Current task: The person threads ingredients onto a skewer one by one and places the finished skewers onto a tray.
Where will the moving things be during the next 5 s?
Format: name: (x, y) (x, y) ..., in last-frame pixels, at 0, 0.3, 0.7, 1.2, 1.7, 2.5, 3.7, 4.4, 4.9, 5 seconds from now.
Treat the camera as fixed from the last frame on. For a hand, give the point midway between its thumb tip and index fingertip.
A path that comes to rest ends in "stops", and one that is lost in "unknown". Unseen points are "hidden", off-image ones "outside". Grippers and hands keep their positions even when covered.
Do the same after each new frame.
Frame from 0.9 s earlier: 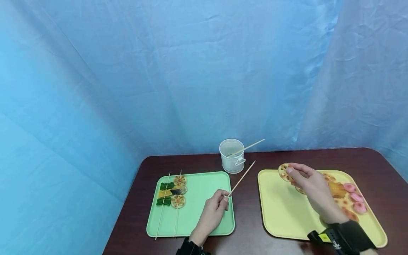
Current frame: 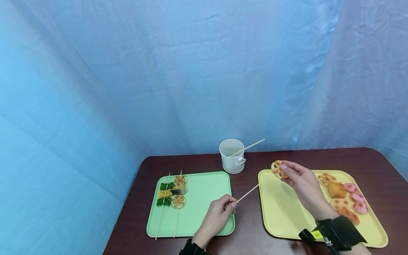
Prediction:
wooden skewer: (246, 195) (246, 195) (248, 194) (250, 192) (254, 186) (253, 184) (245, 185) stops
lotus root slice: (279, 169) (277, 170) (273, 172) (266, 175) (257, 181) (251, 187) (243, 189) stops
brown mushroom cap: hidden hidden hidden (332, 217) (332, 217) (332, 217) (332, 217) (332, 217) (315, 208) (314, 208)
left hand: (238, 203) (238, 204) (240, 204) (244, 201) (250, 197) (251, 196) (241, 197) stops
right hand: (281, 163) (280, 165) (274, 165) (268, 171) (261, 175) (256, 180) (310, 198) (326, 219) (309, 208) (307, 208)

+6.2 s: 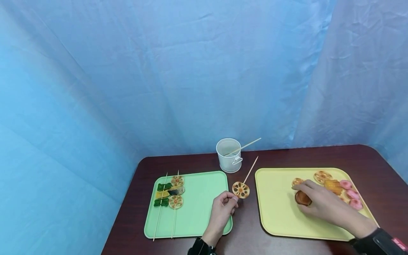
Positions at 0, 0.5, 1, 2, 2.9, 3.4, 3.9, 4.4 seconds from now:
wooden skewer: (242, 186) (245, 187) (247, 189) (248, 191) (254, 194) stops
lotus root slice: (240, 190) (242, 192) (244, 194) (245, 196) (249, 200) (250, 200) (250, 199) (251, 197)
brown mushroom cap: (303, 198) (292, 183) (282, 177) (279, 172) (273, 166) (274, 166) (271, 168) (262, 176)
left hand: (239, 199) (240, 201) (242, 202) (242, 203) (246, 208) stops
right hand: (295, 197) (281, 179) (283, 168) (281, 166) (275, 160) (275, 161) (271, 163) (263, 172)

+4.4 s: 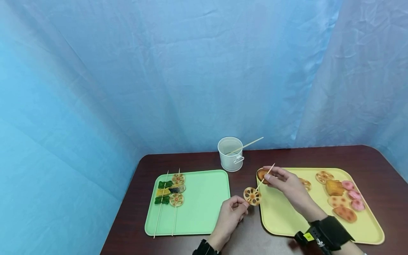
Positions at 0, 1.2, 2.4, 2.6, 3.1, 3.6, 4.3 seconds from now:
wooden skewer: (256, 191) (254, 190) (248, 187) (248, 187) (248, 188) (248, 187) (250, 184)
lotus root slice: (252, 196) (250, 195) (245, 191) stops
brown mushroom cap: (264, 176) (258, 183) (254, 181) stops
left hand: (249, 205) (247, 203) (242, 200) stops
right hand: (265, 171) (259, 178) (298, 171) (300, 173) (299, 178) (299, 180) (296, 178)

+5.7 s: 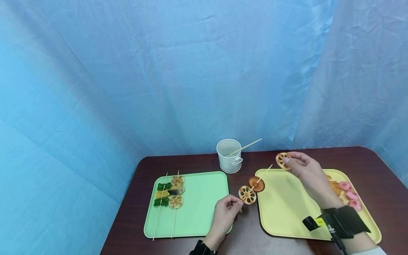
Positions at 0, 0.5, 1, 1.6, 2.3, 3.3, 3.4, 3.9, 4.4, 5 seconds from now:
wooden skewer: (251, 190) (252, 190) (252, 190) (252, 189) (254, 189) (252, 189) (251, 189) (247, 187) (246, 187) (240, 185)
lotus root slice: (247, 195) (248, 195) (248, 195) (248, 195) (249, 194) (247, 195) (248, 194) (242, 193) (242, 193) (236, 190)
brown mushroom cap: (256, 184) (257, 184) (257, 184) (257, 183) (260, 183) (258, 182) (258, 182) (254, 180) (252, 181) (244, 180)
lotus root slice: (284, 161) (279, 161) (277, 161) (271, 164) (266, 170) (265, 171) (265, 171) (261, 170) (259, 170) (253, 170)
left hand: (244, 202) (244, 202) (244, 202) (244, 202) (245, 202) (243, 204) (243, 202) (238, 200) (237, 199) (230, 197)
right hand: (286, 156) (282, 156) (278, 156) (275, 158) (270, 164) (266, 167) (266, 167) (265, 168) stops

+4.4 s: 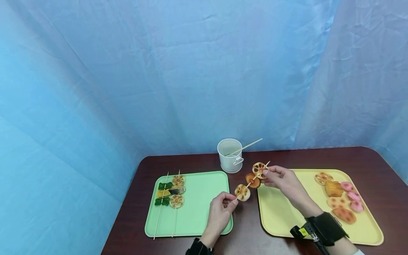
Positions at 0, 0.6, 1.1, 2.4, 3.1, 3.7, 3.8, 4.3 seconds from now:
wooden skewer: (247, 187) (240, 185) (210, 186) (190, 196) stops
lotus root slice: (242, 193) (236, 190) (208, 191) (191, 197) stops
brown mushroom cap: (253, 181) (245, 180) (214, 179) (191, 185) stops
lotus root slice: (260, 170) (254, 170) (219, 167) (190, 174) stops
left hand: (238, 199) (230, 197) (206, 200) (191, 203) (219, 185) (226, 187) stops
right hand: (264, 171) (263, 170) (272, 169) (269, 170) (286, 174) (273, 149) (269, 144) (260, 142)

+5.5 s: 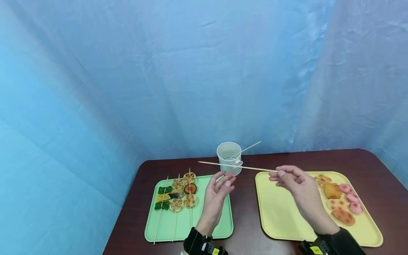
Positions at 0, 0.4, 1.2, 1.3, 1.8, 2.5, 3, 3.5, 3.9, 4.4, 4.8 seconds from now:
wooden skewer: (238, 166) (224, 176) (216, 176) (215, 176) (221, 178) (226, 181) (227, 184) (228, 186) (230, 188) (237, 194) (244, 200)
orange-brown toy chicken wing: (344, 217) (344, 217) (344, 217) (344, 217) (344, 217) (344, 217) (344, 211) (338, 208) (315, 185) (294, 174) (284, 175)
left hand: (228, 176) (228, 173) (225, 177) (225, 178) (227, 183) (226, 188) (227, 189) (228, 190) (230, 191) (237, 198) (242, 205)
right hand: (278, 170) (263, 180) (271, 179) (277, 176) (306, 175) (330, 194) (341, 216) (333, 210) (311, 186) (290, 172) (283, 166)

